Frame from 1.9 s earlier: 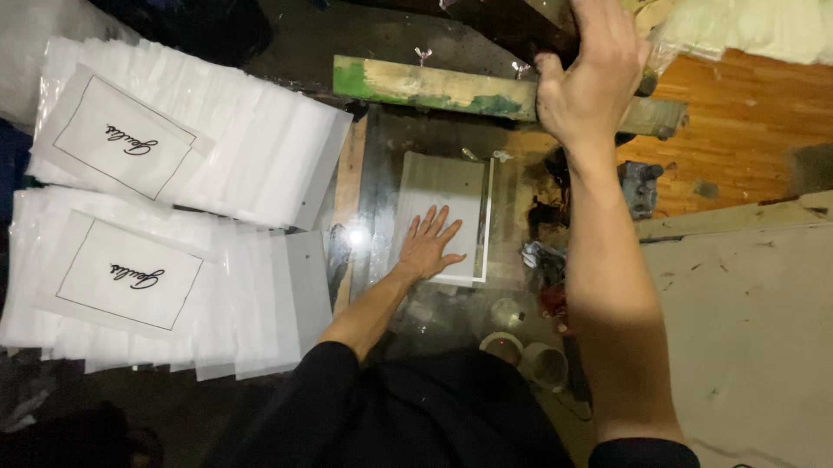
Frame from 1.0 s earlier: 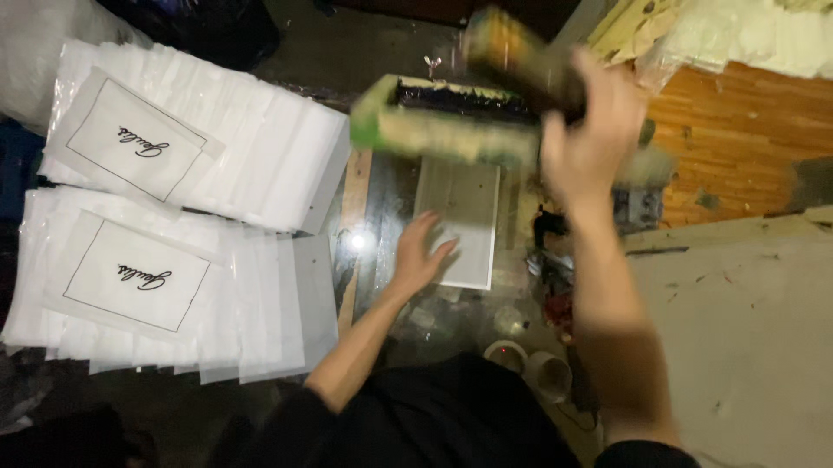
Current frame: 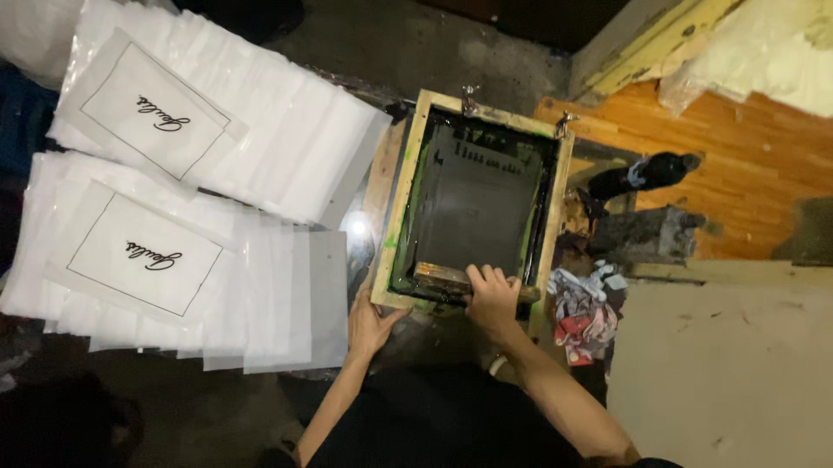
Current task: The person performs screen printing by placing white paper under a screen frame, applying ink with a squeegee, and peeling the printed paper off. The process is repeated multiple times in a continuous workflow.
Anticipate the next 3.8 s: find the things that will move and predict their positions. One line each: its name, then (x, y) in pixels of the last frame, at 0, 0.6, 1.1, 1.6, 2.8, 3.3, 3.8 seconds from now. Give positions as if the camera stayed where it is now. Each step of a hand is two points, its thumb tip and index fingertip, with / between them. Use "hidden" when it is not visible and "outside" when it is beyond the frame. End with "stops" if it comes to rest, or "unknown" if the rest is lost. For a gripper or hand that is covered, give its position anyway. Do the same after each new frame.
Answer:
wooden screen printing frame: (474, 208) (467, 212) (506, 183) (577, 126) hidden hidden hidden
wooden squeegee: (476, 282) (492, 155) (561, 195) (650, 55) hidden hidden hidden
translucent white sheet: (473, 241) (473, 241) (473, 241) (454, 227) (313, 122) stops
translucent white sheet: hidden hidden hidden (307, 301) (421, 254) (468, 226) (475, 234)
left hand: (408, 309)/(379, 303) (405, 314)/(374, 308) (417, 230)/(412, 204) (403, 233)/(398, 237) (456, 282)/(449, 250) (503, 260)/(498, 224) (502, 260)/(499, 229)
right hand: (469, 300)/(472, 277) (485, 175)/(491, 147) (583, 236)/(603, 198) (660, 102)/(704, 46) unknown

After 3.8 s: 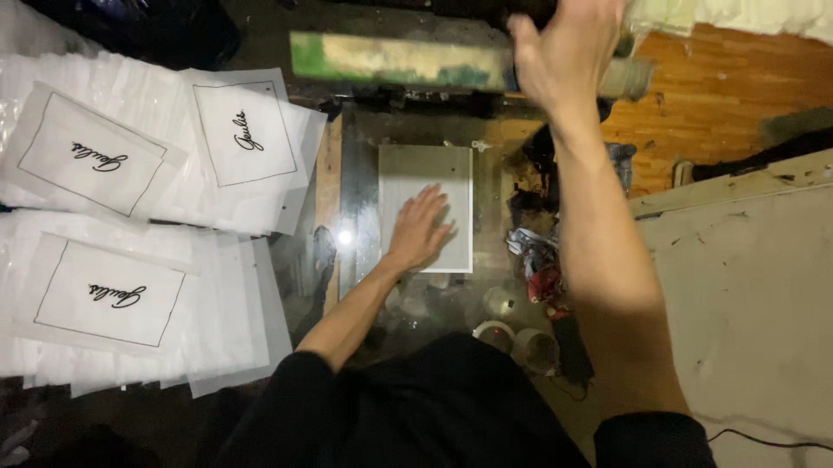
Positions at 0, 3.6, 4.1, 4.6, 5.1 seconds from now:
wooden screen printing frame: hidden (469, 118) (462, 86) (459, 67) (455, 90)
wooden squeegee: hidden (514, 38) (513, 7) outside (507, 17)
translucent white sheet: (424, 208) (435, 216) (287, 266) (232, 299) (224, 303)
translucent white sheet: hidden hidden hidden (318, 321) (326, 304)
left hand: (452, 226)/(444, 197) (385, 240)/(382, 248) (267, 326)/(240, 317) (188, 358)/(187, 365) (355, 329)/(356, 307)

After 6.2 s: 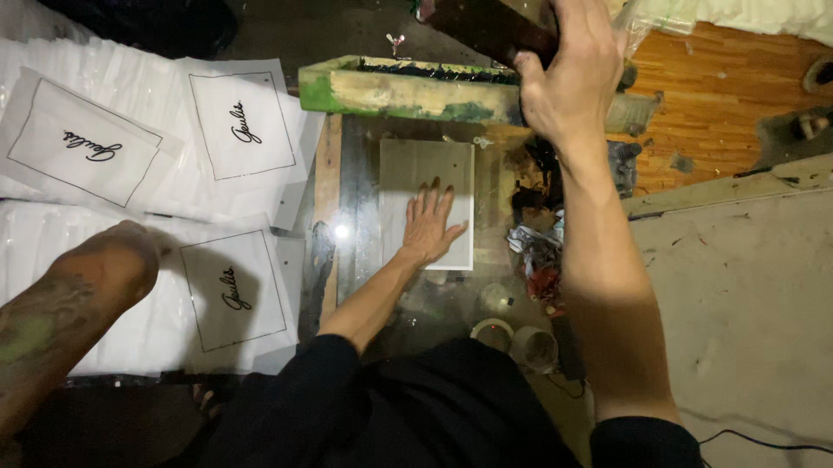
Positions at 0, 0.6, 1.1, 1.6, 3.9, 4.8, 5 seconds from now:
wooden screen printing frame: (475, 94) (418, 197) (423, 197) (427, 186) (464, 54) (496, 84) (498, 96)
wooden squeegee: (501, 29) (441, 120) (439, 265) (437, 261) hidden (533, 17) (535, 24)
translucent white sheet: (427, 204) hidden hidden hidden (84, 293) stops
translucent white sheet: hidden hidden (262, 311) (262, 311) (337, 307) (434, 209) (437, 210)
left hand: (464, 223)/(450, 191) (373, 299)/(354, 298) (381, 302)/(363, 289) (378, 297)/(351, 297) (335, 327)/(334, 304) (448, 239)/(435, 207) (450, 239)/(438, 205)
right hand: (525, 58)/outside (446, 129)/(431, 111) (445, 283)/(429, 259) (438, 274)/(436, 252) (559, 29)/outside (540, 38)/outside (547, 57)/(581, 2)

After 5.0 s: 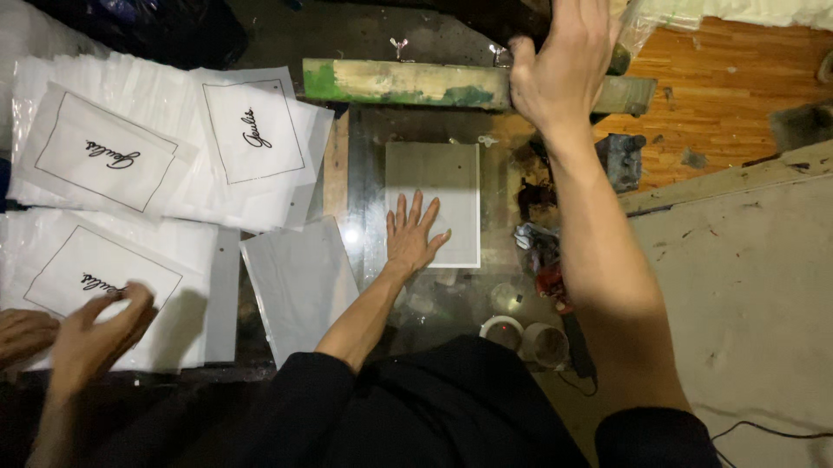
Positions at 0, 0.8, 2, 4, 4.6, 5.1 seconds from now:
wooden screen printing frame: (478, 86) (427, 194) (427, 181) (474, 59) (481, 73) (477, 127)
wooden squeegee: (508, 16) (438, 149) (436, 218) outside outside (481, 64)
translucent white sheet: (432, 204) hidden hidden (90, 314) stops
translucent white sheet: (302, 289) (302, 289) (302, 289) (351, 293) (435, 204) (441, 221)
left hand: (446, 232)/(434, 200) (354, 284)/(376, 286) (358, 279)/(377, 276) (371, 314)/(375, 291) (463, 233)/(461, 207) (432, 236)/(416, 212)
right hand: (522, 47)/outside (438, 173)/(432, 140) (436, 234)/(432, 211) (534, 4)/outside (519, 18)/outside (510, 120)/(517, 73)

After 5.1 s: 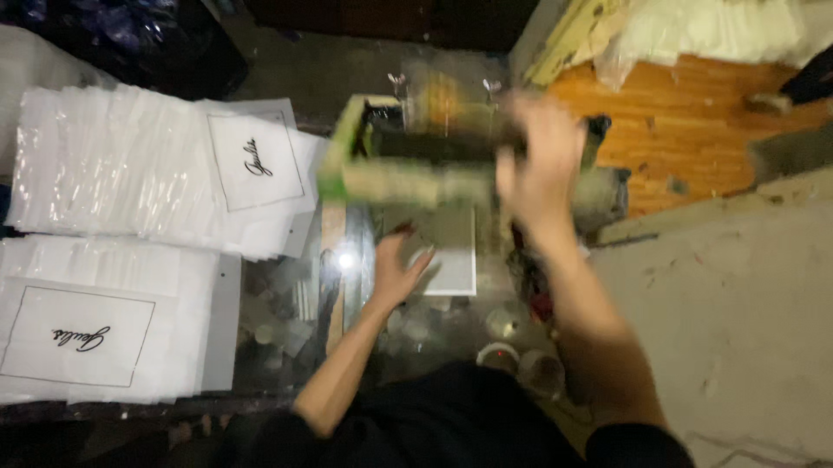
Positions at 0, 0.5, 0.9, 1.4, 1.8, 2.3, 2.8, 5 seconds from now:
wooden screen printing frame: (471, 162) (426, 224) (423, 219) (426, 211) (424, 210) (443, 196) (480, 118) (478, 76)
wooden squeegee: (475, 107) (436, 137) (435, 266) (437, 273) (433, 158) (472, 241) (503, 29) (526, 3)
translucent white sheet: (436, 247) hidden hidden hidden hidden hidden (422, 239) (67, 159)
left hand: (427, 261)/(412, 237) (382, 315)/(364, 316) (379, 317)/(361, 316) (378, 319)/(353, 319) (381, 311)/(355, 315) (381, 281)/(359, 268) (380, 265)/(375, 278) (274, 314)/(223, 312)
right hand: (502, 157)/(508, 116) (449, 151)/(435, 131) (443, 271)/(430, 256) (441, 289)/(437, 260) (432, 175)/(430, 153) (488, 257)/(486, 230) (532, 87)/(543, 24) (543, 35)/(536, 11)

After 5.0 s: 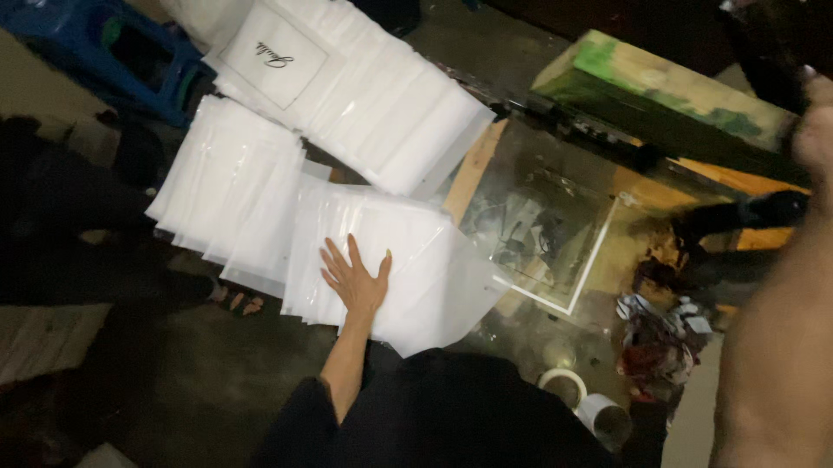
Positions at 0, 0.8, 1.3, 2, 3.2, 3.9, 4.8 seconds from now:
wooden screen printing frame: (683, 110) (721, 137) (705, 149) (560, 226) (562, 219) (685, 157) (721, 140)
wooden squeegee: (787, 52) (793, 86) (778, 95) (583, 188) (557, 272) (795, 79) (795, 64)
translucent white sheet: (449, 286) (573, 235) (587, 233) hidden hidden (496, 225) (354, 113)
left hand: (388, 256)/(348, 235) (574, 263)/(567, 229) (579, 253)/(570, 225) (453, 270)/(471, 289) (460, 266)/(479, 298) (441, 224)/(438, 232) (492, 308)/(504, 284)
right hand: (789, 93)/(797, 64) (793, 92)/outside (779, 127)/outside (578, 204)/(589, 174) (552, 280)/(555, 262) (792, 138)/outside (798, 108)/outside

